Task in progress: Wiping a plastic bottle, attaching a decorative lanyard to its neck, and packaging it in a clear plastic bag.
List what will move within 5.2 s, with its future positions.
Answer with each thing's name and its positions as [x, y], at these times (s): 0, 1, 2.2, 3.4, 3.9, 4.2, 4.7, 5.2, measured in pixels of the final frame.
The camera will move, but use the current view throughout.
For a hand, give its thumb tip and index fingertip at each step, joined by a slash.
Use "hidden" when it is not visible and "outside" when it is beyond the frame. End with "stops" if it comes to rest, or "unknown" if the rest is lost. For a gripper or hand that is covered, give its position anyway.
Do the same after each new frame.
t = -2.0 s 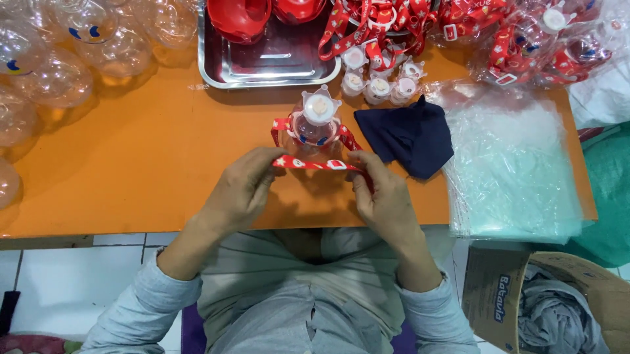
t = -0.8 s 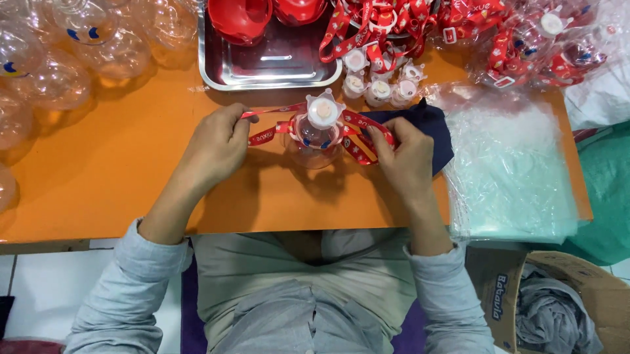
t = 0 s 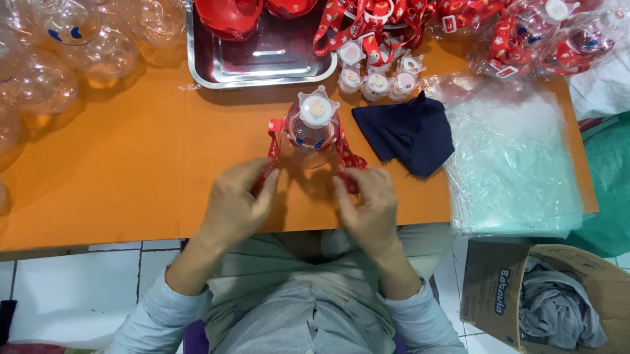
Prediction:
clear plastic bottle with white crown cap and red cape: [312, 132] [312, 132] [312, 132] [312, 126] [315, 128] [312, 116] [310, 109] [311, 106]
red patterned lanyard: [343, 157] [326, 163] [311, 159] [310, 150] [313, 148] [309, 139] [308, 134] [308, 131]
left hand: [275, 167]/[276, 169] [292, 182]/[298, 168] [308, 175]/[308, 167] [300, 164]/[302, 152] [296, 161]/[295, 151] [290, 156]/[271, 113] [294, 153]/[277, 78] [296, 150]/[289, 84]
right hand: [335, 178]/[342, 173] [319, 182]/[323, 194] [300, 200]/[297, 193] [311, 169]/[317, 163] [322, 161]/[325, 160] [328, 147]/[332, 151] [337, 143]/[344, 135] [340, 131]/[339, 123]

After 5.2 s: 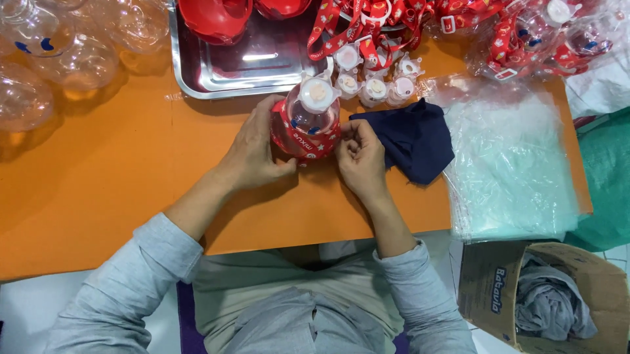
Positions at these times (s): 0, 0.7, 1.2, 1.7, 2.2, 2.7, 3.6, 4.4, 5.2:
left hand: [294, 162]/[285, 95] [297, 162]/[278, 83] [300, 164]/[277, 82] [298, 166]/[277, 85] [300, 168]/[279, 84] [282, 161]/[273, 120] [282, 149]/[286, 153] [297, 157]/[294, 156] [288, 154]/[276, 79]
right hand: [338, 141]/[338, 133] [329, 158]/[337, 155] [316, 158]/[319, 160] [308, 161]/[311, 161] [310, 161]/[314, 166] [308, 162]/[314, 164] [307, 163]/[311, 164] [310, 159]/[312, 164] [320, 154]/[322, 157]

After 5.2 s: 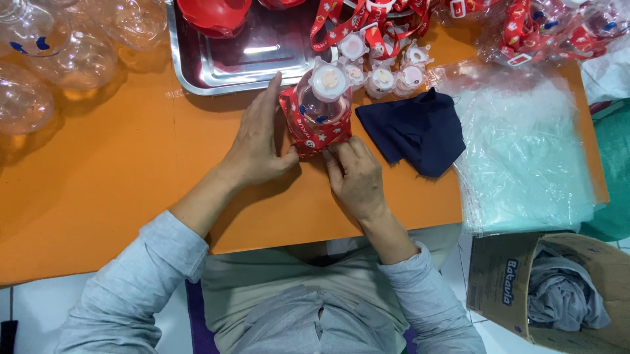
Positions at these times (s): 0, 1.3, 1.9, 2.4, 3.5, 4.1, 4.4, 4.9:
clear plastic bag: hidden hidden hidden hidden [560, 137] [578, 143] [550, 153] [426, 196]
left hand: [293, 151]/[279, 73] [306, 161]/[286, 90] [309, 164]/[296, 92] [304, 179]/[286, 138] [447, 194]/[454, 177] [474, 217]/[464, 152] [421, 180]/[438, 179] [303, 174]/[312, 169]
right hand: [326, 150]/[328, 154] [336, 153]/[350, 125] [335, 158]/[353, 124] [432, 175]/[438, 159] [486, 165]/[493, 161] [487, 173]/[491, 172] [506, 183]/[519, 167] [469, 175]/[464, 184]

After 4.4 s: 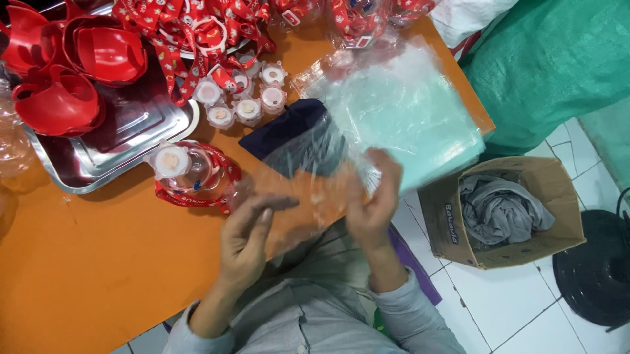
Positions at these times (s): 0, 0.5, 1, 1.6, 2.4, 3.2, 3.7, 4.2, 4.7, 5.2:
clear plastic bag: [300, 182] [237, 243] [168, 243] [76, 268] outside stops
left hand: [269, 209]/[288, 199] [182, 237]/[192, 227] [172, 275]/[174, 259] [115, 286]/[116, 276] [124, 251]/[109, 242] [216, 215]/[209, 215] [189, 213]/[156, 198] [202, 205]/[196, 208] [204, 208]/[197, 204] [196, 207]/[184, 204]
right hand: [351, 176]/[360, 157] [334, 172]/[335, 181] [335, 165]/[326, 174] [269, 199]/[265, 208] [232, 212]/[237, 207] [223, 210]/[219, 207] [208, 212]/[218, 145] [204, 212]/[215, 138] [202, 201]/[207, 137] [220, 189]/[207, 140]

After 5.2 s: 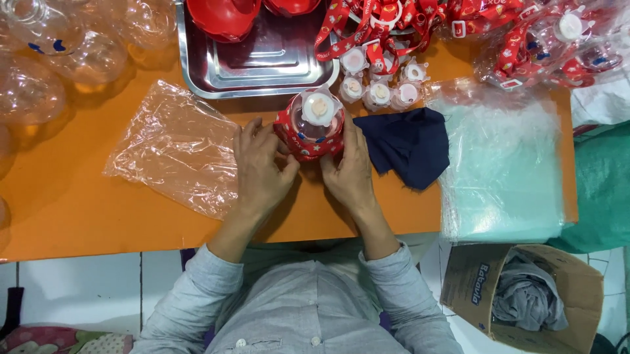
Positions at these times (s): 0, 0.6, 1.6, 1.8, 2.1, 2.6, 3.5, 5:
clear plastic bottle with white crown cap and red cape: [314, 126] [315, 124] [326, 140] [329, 144] [335, 150] [354, 201] [355, 215] [340, 213]
red patterned lanyard: [311, 148] [314, 147] [324, 166] [317, 171] [325, 181] [353, 206] [351, 232] [333, 234]
clear plastic bag: [185, 151] [185, 151] [185, 151] [185, 151] [185, 151] [185, 151] [185, 151] [203, 152]
left hand: [291, 161]/[284, 153] [292, 164]/[281, 109] [302, 183]/[300, 106] [308, 194]/[305, 107] [320, 206]/[313, 114] [334, 219]/[340, 164] [308, 226]/[322, 173] [267, 190]/[258, 191]
right hand: [325, 156]/[341, 107] [313, 165]/[343, 107] [343, 168]/[357, 113] [348, 174]/[362, 121] [352, 176]/[356, 145] [362, 212]/[361, 195] [367, 200]/[344, 183] [374, 196]/[330, 176]

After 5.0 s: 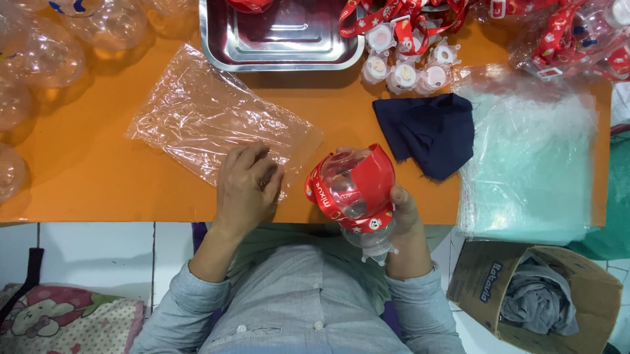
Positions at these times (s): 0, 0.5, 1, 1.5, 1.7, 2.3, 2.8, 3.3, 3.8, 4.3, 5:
clear plastic bottle with white crown cap and red cape: [357, 198] [343, 196] [328, 196] [325, 196] [327, 198] [332, 194] [343, 188] [347, 185] [348, 180] [352, 183] [356, 186]
red patterned lanyard: [349, 218] [338, 217] [321, 221] [341, 212] [345, 213] [345, 207] [350, 204] [356, 199] [354, 195] [349, 206] [352, 204]
clear plastic bag: [222, 123] [220, 121] [227, 132] [232, 125] [240, 126] [260, 108] [289, 91] [297, 84] [296, 78] [321, 82] [362, 96]
left hand: [282, 170]/[273, 170] [283, 173]/[270, 167] [279, 171]/[276, 174] [283, 167]/[284, 174] [287, 168]/[291, 175] [304, 182]/[301, 180] [317, 180]/[316, 179] [318, 180]/[318, 178] [324, 181]/[325, 181] [303, 176]/[302, 168] [324, 185]/[313, 152]
right hand: [396, 182]/[350, 158] [372, 190]/[333, 145] [344, 204]/[318, 144] [312, 230]/[348, 141] [314, 232]/[359, 135] [313, 224]/[343, 157] [314, 212]/[361, 154] [322, 206]/[371, 152] [324, 196]/[375, 149] [347, 197]/[379, 149] [389, 178]/[369, 146]

